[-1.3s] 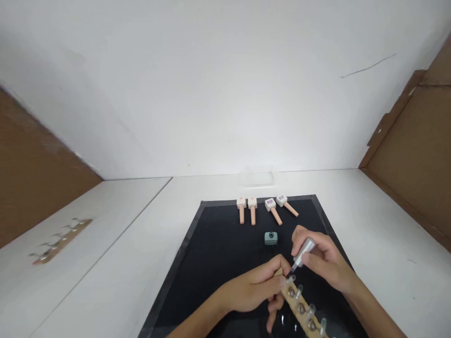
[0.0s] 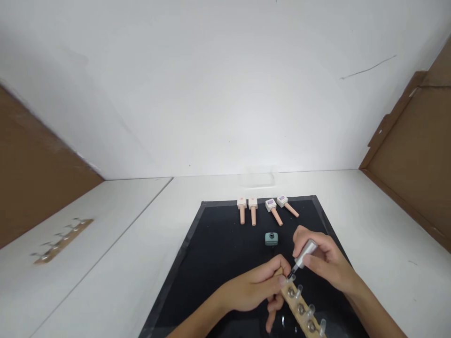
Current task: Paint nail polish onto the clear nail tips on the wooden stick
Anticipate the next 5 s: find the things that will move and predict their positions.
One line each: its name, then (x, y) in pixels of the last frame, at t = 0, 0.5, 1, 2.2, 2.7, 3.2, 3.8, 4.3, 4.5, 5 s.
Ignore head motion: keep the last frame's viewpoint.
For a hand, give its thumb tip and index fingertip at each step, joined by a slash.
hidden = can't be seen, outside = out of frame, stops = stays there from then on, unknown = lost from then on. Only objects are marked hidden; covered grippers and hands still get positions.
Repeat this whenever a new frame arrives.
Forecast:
silver nail polish brush cap: (304, 254) (306, 252) (310, 253) (309, 252) (313, 248) (305, 254) (306, 253) (306, 255) stops
left hand: (288, 277)/(284, 282) (286, 275)/(283, 281) (283, 269)/(279, 273) (282, 269)/(278, 273) (283, 268)/(279, 274) (283, 271)/(281, 274) (283, 271)/(279, 275) stops
right hand: (303, 256)/(296, 264) (301, 248)/(300, 261) (305, 257)/(302, 266) (305, 255)/(300, 264) (311, 251)/(304, 258) (305, 255)/(296, 259) (303, 254)/(297, 264) (304, 257)/(296, 262) (303, 257)/(295, 267) (304, 263)/(297, 270)

